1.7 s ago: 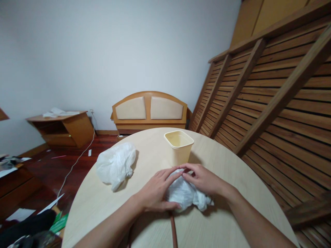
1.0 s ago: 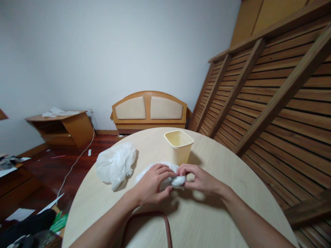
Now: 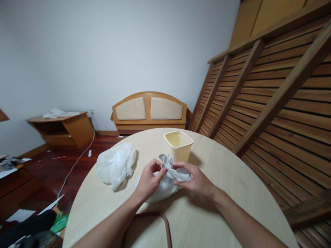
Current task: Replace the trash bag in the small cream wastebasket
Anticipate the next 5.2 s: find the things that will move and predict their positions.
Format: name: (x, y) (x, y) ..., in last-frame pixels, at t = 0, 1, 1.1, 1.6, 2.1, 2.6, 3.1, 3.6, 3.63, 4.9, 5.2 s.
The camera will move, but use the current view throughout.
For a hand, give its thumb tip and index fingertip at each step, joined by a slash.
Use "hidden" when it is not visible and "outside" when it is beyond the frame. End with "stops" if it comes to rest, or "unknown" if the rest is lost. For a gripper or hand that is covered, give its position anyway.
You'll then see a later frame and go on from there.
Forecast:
white plastic trash bag: (164, 183) (168, 188) (168, 187) (169, 184) (189, 162) (194, 125) (185, 143) (185, 149) (185, 149) (190, 154) (190, 157)
small cream wastebasket: (178, 147) (178, 147) (178, 147) (178, 147) (178, 147) (181, 151) (185, 162) (187, 166) (187, 166) (188, 172) (189, 180)
left hand: (168, 167)/(163, 170) (171, 209)/(168, 169) (165, 209)/(166, 167) (171, 198)/(168, 164) (176, 177)/(173, 150) (177, 150)/(177, 149) (181, 164)/(174, 143) (182, 164)/(178, 144) (182, 164)/(179, 145) (184, 174)/(182, 150) (182, 159)/(182, 150)
right hand: (174, 184)/(171, 165) (185, 182)/(183, 185) (184, 178)/(179, 177) (178, 174)/(176, 174) (199, 148)/(194, 146) (205, 116)/(202, 111) (192, 138)/(184, 129) (185, 144)/(189, 152) (184, 144)/(188, 152) (204, 135)/(196, 131) (200, 133)/(195, 125)

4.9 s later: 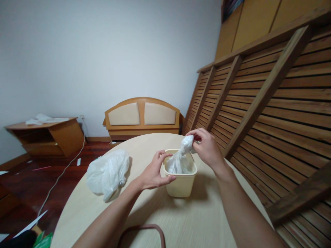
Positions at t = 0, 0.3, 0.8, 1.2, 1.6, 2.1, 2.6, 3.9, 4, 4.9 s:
white plastic trash bag: (180, 159) (181, 162) (178, 177) (174, 171) (173, 159) (173, 169) (166, 167) (178, 176) stops
small cream wastebasket: (180, 176) (180, 184) (178, 202) stops
left hand: (176, 179)/(174, 156) (173, 165)/(174, 156) (173, 163)/(173, 158) (174, 157)/(167, 149) (158, 151)/(147, 134) (166, 150)/(170, 150) (158, 143)/(162, 142) (146, 174)/(144, 173) (150, 170)/(150, 163) (160, 162)/(162, 153)
right hand: (193, 140)/(186, 137) (189, 139)/(185, 131) (174, 150)/(172, 139) (167, 153)/(167, 153) (195, 139)/(190, 138) (172, 149)/(171, 136) (174, 184)/(173, 185) (213, 185)/(210, 171) (204, 183)/(198, 168) (196, 160)/(192, 158)

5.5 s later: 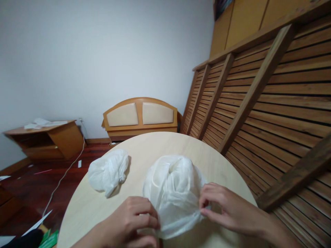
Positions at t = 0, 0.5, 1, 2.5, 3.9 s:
white plastic trash bag: (173, 193) (171, 190) (170, 191) (161, 171) (160, 173)
small cream wastebasket: (172, 189) (171, 188) (170, 185) (162, 167) (162, 167)
brown wastebasket rim ring: (142, 233) (142, 233) (142, 233) (142, 233) (167, 207)
left hand: (155, 233)/(157, 226) (168, 201)/(158, 160) (155, 200)/(148, 155) (164, 181)/(145, 154) (148, 157)/(153, 156)
right hand: (199, 209)/(203, 212) (175, 209)/(185, 163) unknown

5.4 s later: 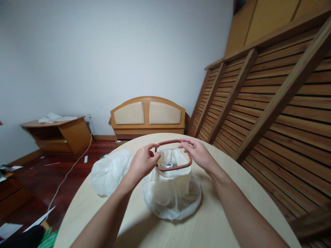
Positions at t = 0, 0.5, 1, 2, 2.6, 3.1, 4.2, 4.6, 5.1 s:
white plastic trash bag: (172, 186) (172, 186) (172, 186) (172, 186) (172, 186) (172, 186) (145, 147) (139, 145) (139, 145)
small cream wastebasket: (173, 176) (173, 176) (173, 176) (173, 176) (173, 176) (173, 176) (142, 143) (136, 141) (136, 141)
brown wastebasket rim ring: (173, 155) (172, 157) (172, 160) (172, 163) (172, 163) (172, 164) (138, 133) (135, 133) (135, 133)
left hand: (158, 154)/(160, 147) (157, 156)/(160, 152) (157, 158)/(161, 155) (157, 160)/(158, 153) (157, 158)/(162, 151) (161, 159)/(163, 153) (145, 137)/(145, 136) (159, 155)/(158, 146) (171, 179)/(171, 170)
right hand: (180, 142)/(178, 142) (179, 151)/(172, 146) (181, 156)/(175, 149) (179, 157)/(170, 152) (181, 158)/(170, 149) (181, 158)/(170, 150) (185, 173)/(184, 168) (181, 176)/(183, 166) (176, 176)/(176, 166)

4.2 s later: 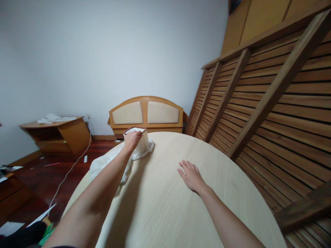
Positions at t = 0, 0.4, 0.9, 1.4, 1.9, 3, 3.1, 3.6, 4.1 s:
white plastic trash bag: (141, 145) (134, 142) stops
left hand: (142, 135)/(142, 135) (154, 153)/(153, 144) (166, 175)/(166, 166) (166, 174)/(166, 166) unknown
right hand: (179, 169)/(179, 164) (176, 171)/(178, 163) (171, 171)/(171, 162) stops

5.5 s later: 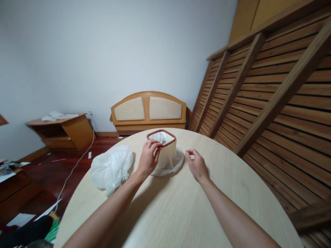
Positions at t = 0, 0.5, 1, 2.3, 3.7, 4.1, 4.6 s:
white plastic trash bag: (166, 155) (170, 165) (171, 167) (172, 169) (173, 168) (171, 170) (171, 170)
small cream wastebasket: (164, 149) (170, 159) (170, 161) (172, 162) (173, 161) (171, 163) (171, 163)
brown wastebasket rim ring: (161, 138) (170, 145) (170, 146) (172, 146) (173, 146) (171, 148) (171, 148)
left hand: (160, 147)/(163, 146) (159, 155)/(160, 148) (163, 157)/(158, 145) (165, 162)/(157, 149) (164, 161)/(159, 149) (165, 160)/(158, 144) (167, 161)/(157, 142)
right hand: (187, 152)/(185, 152) (184, 157)/(184, 145) (182, 157)/(183, 143) (181, 157)/(186, 145) (188, 153)/(187, 143) (185, 154)/(183, 142) (179, 157)/(182, 140)

